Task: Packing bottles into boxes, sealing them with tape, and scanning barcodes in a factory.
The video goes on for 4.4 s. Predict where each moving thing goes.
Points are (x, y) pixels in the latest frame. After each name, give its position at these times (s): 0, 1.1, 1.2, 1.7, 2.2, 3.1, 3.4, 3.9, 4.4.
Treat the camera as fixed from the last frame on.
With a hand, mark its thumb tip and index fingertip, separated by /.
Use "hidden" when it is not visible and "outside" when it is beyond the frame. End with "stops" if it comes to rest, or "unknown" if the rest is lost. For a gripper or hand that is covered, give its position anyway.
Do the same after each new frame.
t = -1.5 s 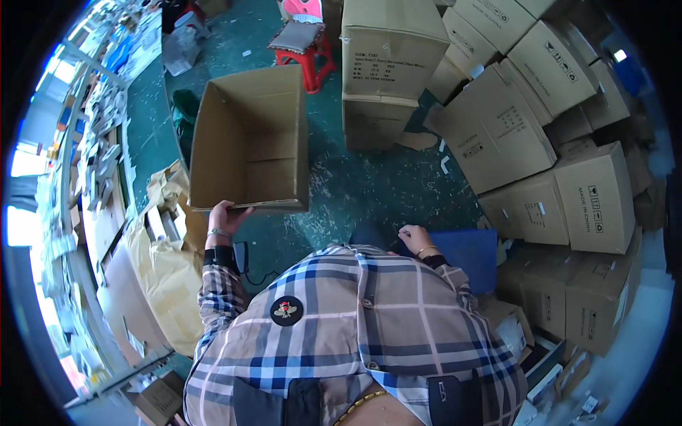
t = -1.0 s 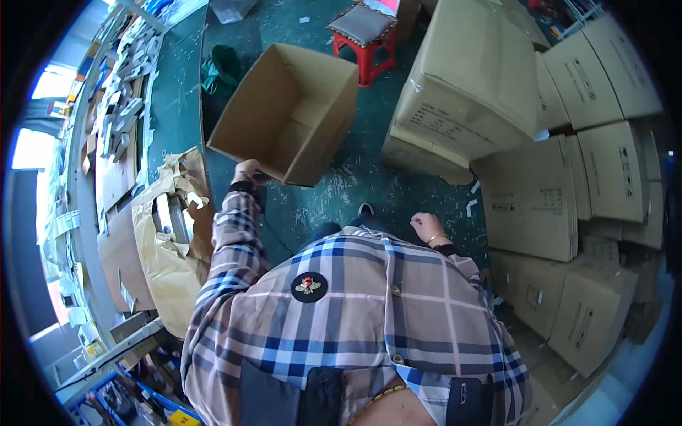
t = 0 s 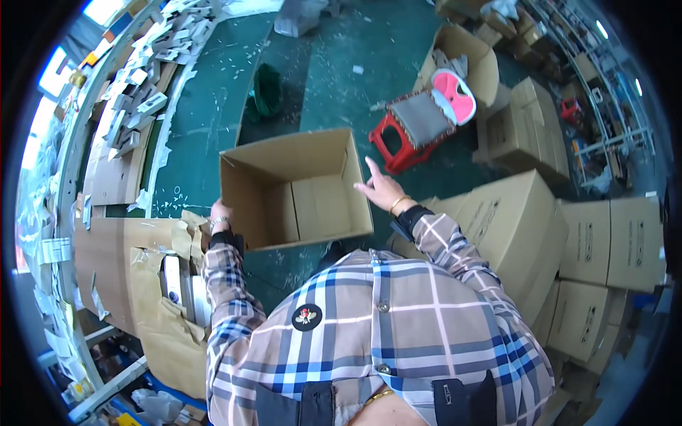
large open cardboard box: (295, 189) (292, 188) (292, 189) (297, 180) (329, 103) (323, 113) (311, 88) (284, 80) (302, 102)
left hand: (231, 202)/(225, 197) (307, 179)/(299, 161) (311, 180)/(299, 161) (346, 206)/(343, 205) (360, 207)/(358, 202) (363, 230)/(360, 221) (328, 221)/(313, 232) (323, 151)/(315, 161) (342, 176)/(338, 186)
right hand: (357, 185)/(371, 156) (334, 165)/(327, 164) (331, 160)/(324, 160) (357, 161)/(338, 160) (391, 124)/(390, 124) (391, 106)/(390, 107) (384, 93)/(385, 93) (312, 62)/(312, 66) (335, 52)/(336, 54)

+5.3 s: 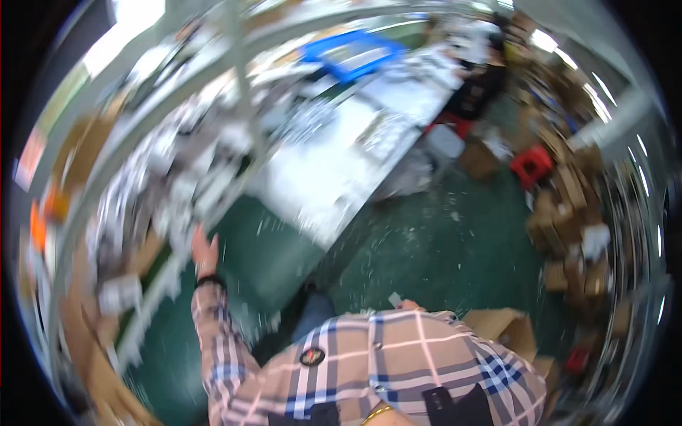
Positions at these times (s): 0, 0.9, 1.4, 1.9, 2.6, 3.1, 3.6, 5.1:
small white product box: hidden (303, 212) (330, 208) (301, 217) (314, 210) (319, 210) (305, 228) (299, 237)
cream bottle-shaped device in clear tray: hidden (390, 128) (390, 128) (372, 141) (353, 149) (341, 166) (322, 173) (329, 184)
left hand: (216, 236)/(200, 222) (301, 237)/(287, 217) (343, 226)/(315, 212) (311, 229)/(288, 224) (321, 230)/(297, 216) (330, 220)/(305, 201) (318, 235)/(300, 215) (318, 225)/(313, 206)
right hand: (394, 311)/(394, 309) (317, 192)/(314, 175) (352, 181)/(353, 176) (359, 177)/(356, 173) (353, 181)/(333, 168) (320, 187)/(325, 199) (306, 163)/(304, 158) (320, 196)/(317, 196)

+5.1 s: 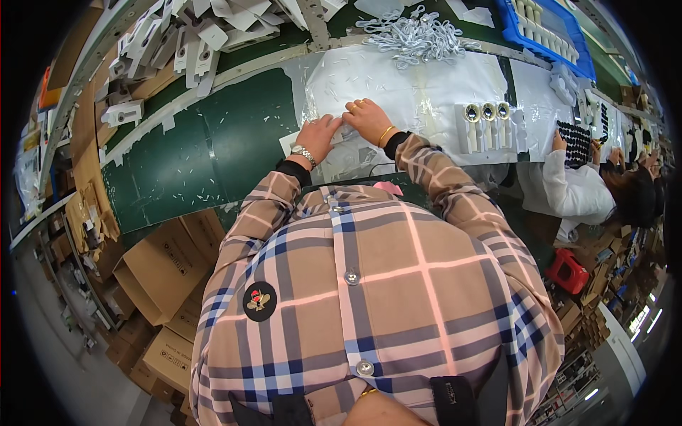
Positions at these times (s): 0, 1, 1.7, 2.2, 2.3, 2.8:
small white product box: (300, 142) (298, 143) (303, 139) (287, 110) (249, 127) (214, 150)
cream bottle-shaped device in clear tray: (343, 134) (342, 132) (352, 121) hidden hidden hidden
left hand: (329, 143)/(339, 121) (325, 143)/(333, 115) (327, 144)/(323, 119) (296, 126)/(270, 112) (261, 130)/(231, 126) (229, 157)/(196, 163)
right hand: (353, 119)/(350, 116) (351, 117)/(349, 116) (373, 105)/(375, 101) (320, 114)/(319, 110) (325, 90)/(323, 86) outside

